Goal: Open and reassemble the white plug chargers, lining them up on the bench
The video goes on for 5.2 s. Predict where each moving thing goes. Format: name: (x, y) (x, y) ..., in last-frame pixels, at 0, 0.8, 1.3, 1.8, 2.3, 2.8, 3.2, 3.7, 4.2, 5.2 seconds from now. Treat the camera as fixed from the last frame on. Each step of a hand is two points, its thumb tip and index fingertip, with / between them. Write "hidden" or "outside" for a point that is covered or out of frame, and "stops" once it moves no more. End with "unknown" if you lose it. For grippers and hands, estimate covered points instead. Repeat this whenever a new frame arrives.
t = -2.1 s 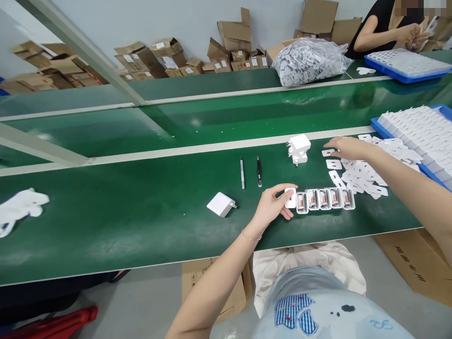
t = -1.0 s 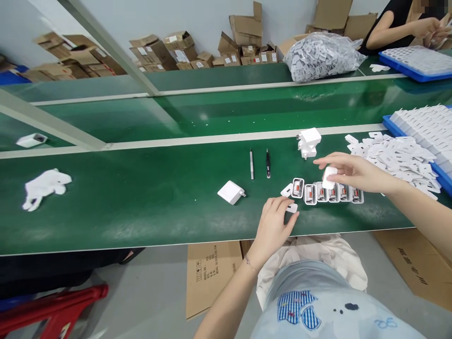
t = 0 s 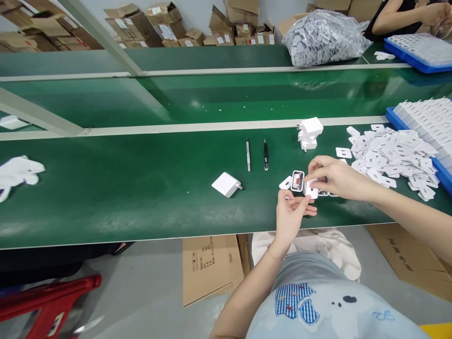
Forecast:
white slotted charger cover: hidden hidden hidden hidden (290, 200) (285, 213) (284, 203) (296, 175) stops
left hand: (313, 194)/(291, 198) (316, 187)/(291, 191) (316, 187)/(292, 189) (315, 187)/(291, 190) (298, 198)/(285, 199) (283, 217)/(286, 206) (277, 210)/(281, 202) (294, 179)/(293, 166) (301, 176)/(297, 165) (301, 176)/(298, 167)
right hand: (310, 183)/(303, 186) (311, 185)/(312, 176) (304, 190)/(319, 173) (312, 188)/(320, 175) unknown

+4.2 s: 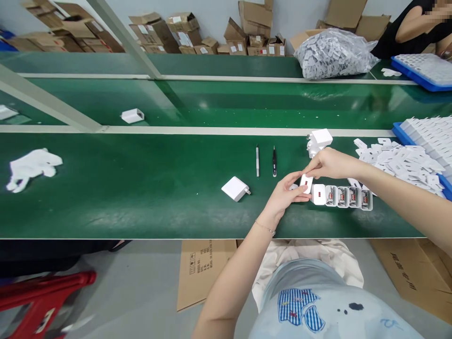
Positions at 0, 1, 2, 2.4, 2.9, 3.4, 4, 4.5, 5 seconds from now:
white slotted charger cover: (293, 191) (293, 191) (293, 191) (293, 191) (293, 191) (284, 193) (344, 227) (338, 197) (334, 194)
left hand: (310, 186)/(306, 174) (310, 186)/(307, 177) (312, 186)/(308, 175) (314, 193)/(308, 178) (307, 191)/(298, 171) (279, 200)/(281, 181) (331, 231)/(324, 221) (336, 208)/(315, 183) (337, 201)/(312, 179)
right hand: (308, 175)/(302, 179) (300, 180)/(306, 175) (307, 188)/(310, 173) (310, 188)/(311, 174) (311, 184)/(311, 172) (340, 179)/(338, 183) (347, 227)/(337, 223) (333, 194)/(326, 195) (334, 190)/(325, 183)

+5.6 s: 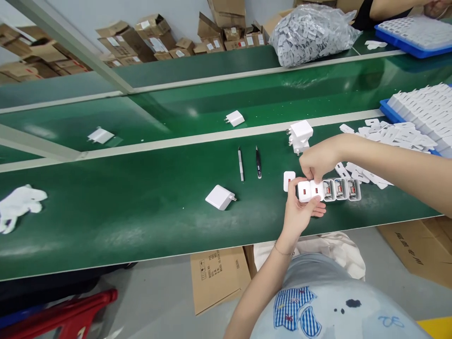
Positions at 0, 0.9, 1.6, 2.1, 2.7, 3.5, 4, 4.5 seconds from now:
white plug charger: (316, 190) (317, 190) (317, 190) (317, 190) (317, 190) (317, 189) (310, 184) (310, 184)
white plug charger: (235, 118) (235, 118) (235, 118) (235, 118) (235, 118) (235, 118) (321, 104) (323, 138)
left hand: (325, 194)/(307, 181) (324, 192)/(307, 180) (322, 190)/(301, 173) (323, 188)/(306, 175) (322, 189)/(306, 175) (327, 196)/(307, 178) (323, 202)/(296, 175) (312, 191)/(314, 180)
right hand: (320, 189)/(321, 181) (321, 193)/(329, 182) (318, 167)/(312, 162) (313, 188)/(320, 182) (320, 187)/(330, 175) (320, 193)/(326, 184) (333, 103)/(339, 111) (332, 141)/(321, 135)

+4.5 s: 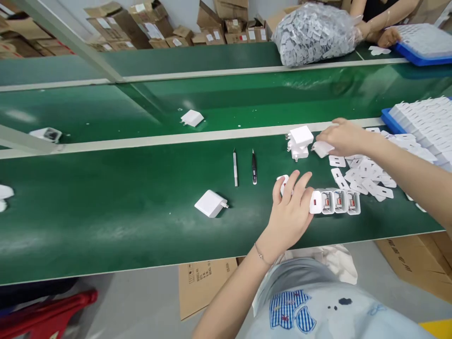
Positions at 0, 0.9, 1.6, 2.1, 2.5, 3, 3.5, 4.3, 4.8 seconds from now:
white plug charger: (282, 184) (282, 184) (282, 184) (282, 184) (282, 184) (282, 184) (293, 188) hidden hidden
white plug charger: (302, 200) (349, 263) (334, 257) (305, 219) (261, 204) (275, 188) hidden hidden hidden
white plug charger: (316, 202) (316, 202) (316, 202) (316, 202) (316, 202) (316, 202) (303, 198) (303, 193) (291, 193)
white plug charger: (323, 148) (327, 160) (327, 160) (327, 160) (327, 160) (329, 157) (354, 208) (327, 203) (301, 193)
left hand: (310, 205)/(312, 192) (348, 277)/(322, 218) (350, 290)/(316, 221) (307, 222)/(302, 198) (262, 203)/(261, 198) (279, 185)/(271, 180) (301, 209)/(301, 180) (297, 198)/(301, 183) (294, 202)/(297, 176)
right hand: (332, 150)/(321, 143) (345, 285)/(355, 237) (354, 282)/(323, 269) (313, 222)/(288, 208) (331, 154)/(323, 145) (329, 165)/(323, 149) (347, 219)/(346, 187) (328, 211)/(326, 186) (326, 175)/(318, 157)

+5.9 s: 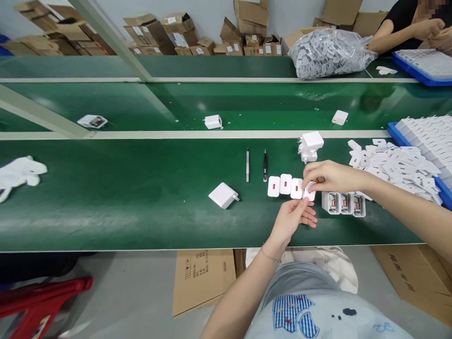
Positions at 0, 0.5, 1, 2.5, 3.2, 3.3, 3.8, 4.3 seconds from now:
white slotted charger cover: hidden hidden hidden hidden (347, 172) (347, 167) (344, 198) (336, 201)
left hand: (311, 195)/(314, 206) (309, 195)/(313, 205) (311, 194)/(316, 207) (314, 205)/(315, 217) (341, 216)/(321, 184) (347, 216)/(324, 185) (354, 219)/(327, 188) (350, 209)/(331, 190)
right hand: (307, 189)/(303, 192) (310, 187)/(305, 184) (308, 186)/(309, 184) (315, 181)/(306, 173) (348, 173)/(339, 169) (349, 169)/(338, 169) (346, 195)/(328, 189) (338, 199)/(339, 200)

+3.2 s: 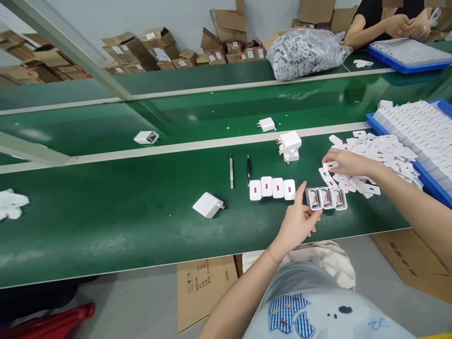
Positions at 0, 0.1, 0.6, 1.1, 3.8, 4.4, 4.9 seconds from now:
white plug charger: (386, 105) (386, 105) (386, 105) hidden (422, 83) (334, 147) (317, 162)
white plug charger: (267, 124) (267, 124) (267, 124) (267, 124) (308, 111) (247, 158) (270, 155)
white slotted charger cover: (330, 166) (330, 161) (322, 193) (316, 197) hidden (315, 199) (315, 199)
left hand: (323, 211)/(304, 182) (328, 210)/(307, 182) (332, 212)/(310, 184) (327, 203)/(314, 186) (317, 108)/(318, 91) (247, 167)/(252, 150) (273, 151)/(271, 146)
right hand: (331, 167)/(323, 164) (331, 163)/(322, 164) (321, 191)/(306, 186) (317, 195)/(319, 196) (417, 87)/(423, 79) (341, 153)/(324, 145) (343, 167)/(330, 155)

